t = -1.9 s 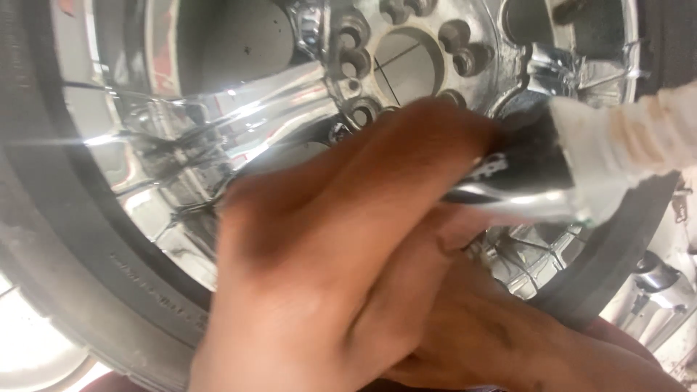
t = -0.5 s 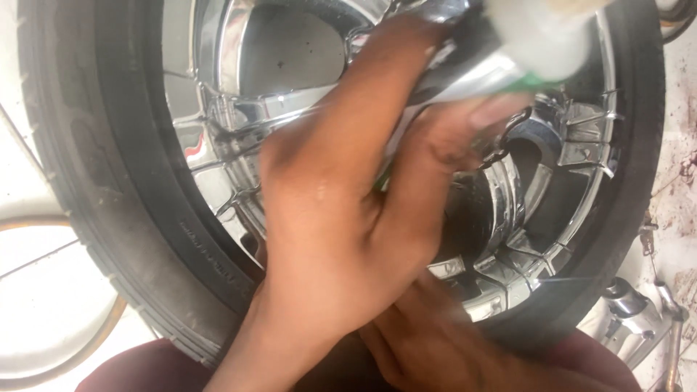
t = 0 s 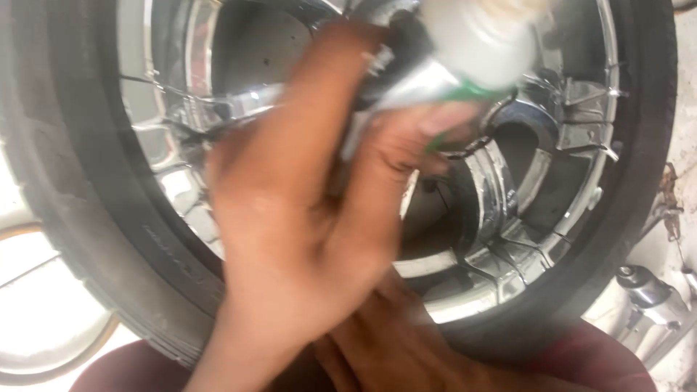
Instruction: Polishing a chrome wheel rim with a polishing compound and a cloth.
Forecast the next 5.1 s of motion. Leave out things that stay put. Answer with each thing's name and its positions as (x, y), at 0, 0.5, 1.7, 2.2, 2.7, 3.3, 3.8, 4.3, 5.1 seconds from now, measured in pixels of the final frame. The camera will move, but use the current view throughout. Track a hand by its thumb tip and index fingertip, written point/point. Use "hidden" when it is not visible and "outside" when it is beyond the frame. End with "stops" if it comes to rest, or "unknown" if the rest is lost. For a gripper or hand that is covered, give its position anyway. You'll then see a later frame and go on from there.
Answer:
black and green polish tube with white nozzle: (408, 74) (388, 87) (394, 92) (402, 85) (419, 95) (422, 90) (430, 122) (454, 120) (438, 119)
small beige cloth: hidden (357, 293) hidden (342, 316) (369, 315) (396, 314) hidden hidden (390, 315)
left hand: (411, 107)/(390, 53) (430, 99)/(388, 80) (422, 115)/(400, 83) (392, 128)/(385, 80) (416, 122)/(404, 73) (401, 136)/(402, 89) (407, 121)/(398, 90) (414, 166)/(412, 106) (420, 152)/(404, 100)
right hand: (319, 326)/(307, 262) (339, 312)/(332, 252) (312, 325)/(314, 261) (318, 327)/(311, 273) (316, 344)/(305, 286) (375, 330)/(376, 289) (369, 329)/(355, 277) (358, 328)/(350, 269) (371, 323)/(371, 274)

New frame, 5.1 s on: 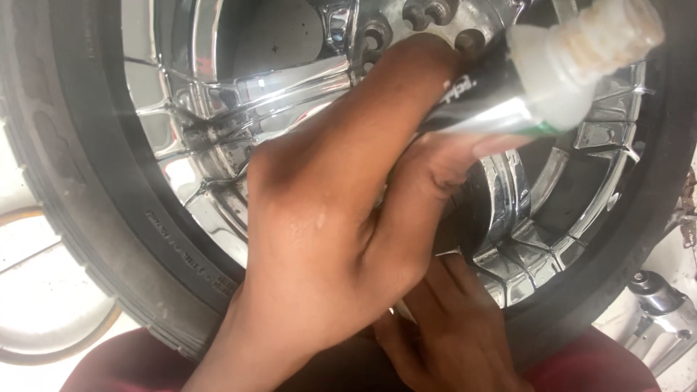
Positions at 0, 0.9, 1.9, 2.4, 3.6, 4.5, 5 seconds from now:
black and green polish tube with white nozzle: (477, 100) (468, 92) (488, 59) (506, 95) (470, 191) (473, 226) (472, 223)
small beige cloth: (402, 311) (394, 318) hidden hidden (546, 322) (538, 329) (537, 332)
left hand: (453, 137)/(439, 78) (435, 149)/(424, 81) (436, 134)/(426, 71) (473, 127)/(445, 90) (459, 221)/(470, 170) (452, 241)/(469, 212) (441, 238)/(464, 211)
right hand: (382, 318)/(383, 268) (371, 317)/(368, 274) (370, 314)/(360, 276) (382, 319)/(375, 282) (509, 288)/(534, 265) (488, 286)/(551, 218) (484, 287)/(553, 217)

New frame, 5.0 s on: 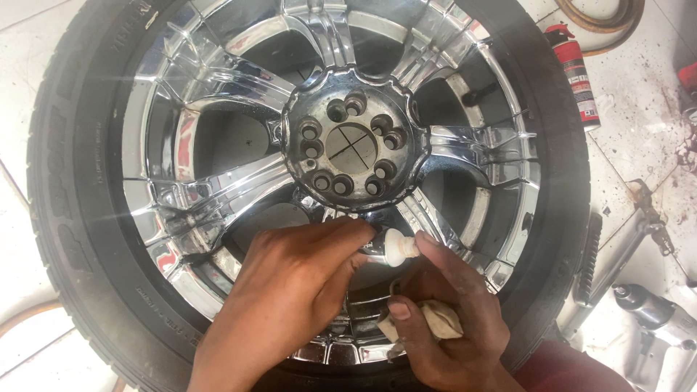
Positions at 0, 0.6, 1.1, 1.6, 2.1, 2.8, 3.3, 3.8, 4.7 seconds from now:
black and green polish tube with white nozzle: (372, 247) (372, 248) (372, 249) (370, 249) (323, 194) (328, 172) (343, 180) (304, 191) (351, 176)
small beige cloth: (433, 322) (433, 322) (432, 324) (431, 325) (429, 320) hidden hidden (369, 353) hidden
left hand: (354, 262)/(363, 240) (351, 263)/(360, 241) (350, 263)/(361, 238) (349, 264)/(360, 239) (322, 208)/(316, 194) (324, 192)/(303, 170) (335, 194)/(320, 172) (302, 194)/(292, 164) (341, 182)/(331, 182)
right hand: (397, 295)/(427, 234) (398, 297)/(425, 237) (397, 296)/(426, 237) (395, 297)/(418, 243) (422, 321)/(406, 257) unknown

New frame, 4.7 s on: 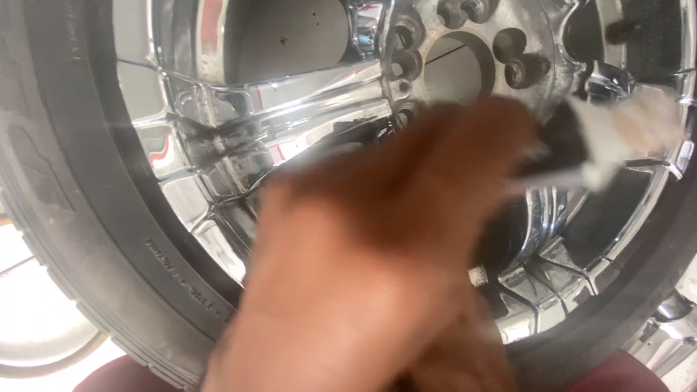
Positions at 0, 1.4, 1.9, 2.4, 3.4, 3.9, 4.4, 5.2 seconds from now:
black and green polish tube with white nozzle: (547, 150) (544, 156) (539, 153) (545, 141) (547, 142) (511, 183) (486, 235) (483, 253)
left hand: (506, 156)/(495, 152) (439, 219)/(490, 158) (457, 220)/(490, 150) (459, 182)/(493, 136) (470, 195)/(489, 138) (414, 225)/(485, 158) (447, 249)/(468, 227) (426, 262)/(478, 235)

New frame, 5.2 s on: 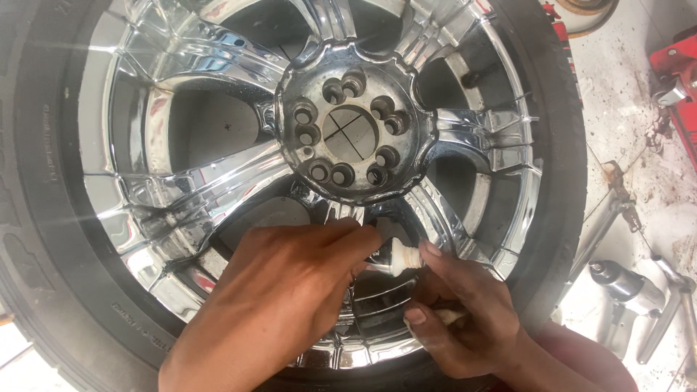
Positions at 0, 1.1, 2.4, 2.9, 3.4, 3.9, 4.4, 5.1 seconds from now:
black and green polish tube with white nozzle: (377, 257) (360, 196) (368, 202) (368, 204) (367, 188) (368, 188) (367, 190) (377, 194)
left hand: (339, 271)/(370, 245) (310, 243)/(338, 183) (327, 233)/(334, 197) (331, 224)/(333, 199) (333, 214)/(331, 189) (322, 222)/(330, 191) (330, 213)/(327, 194) (326, 224)/(347, 189)
right hand: (412, 306)/(428, 243) (411, 306)/(354, 294) (390, 321)/(351, 313) (425, 272)/(414, 264) (419, 250)/(415, 240) (425, 279)/(400, 266) (413, 309)/(377, 303) (400, 363)/(365, 334)

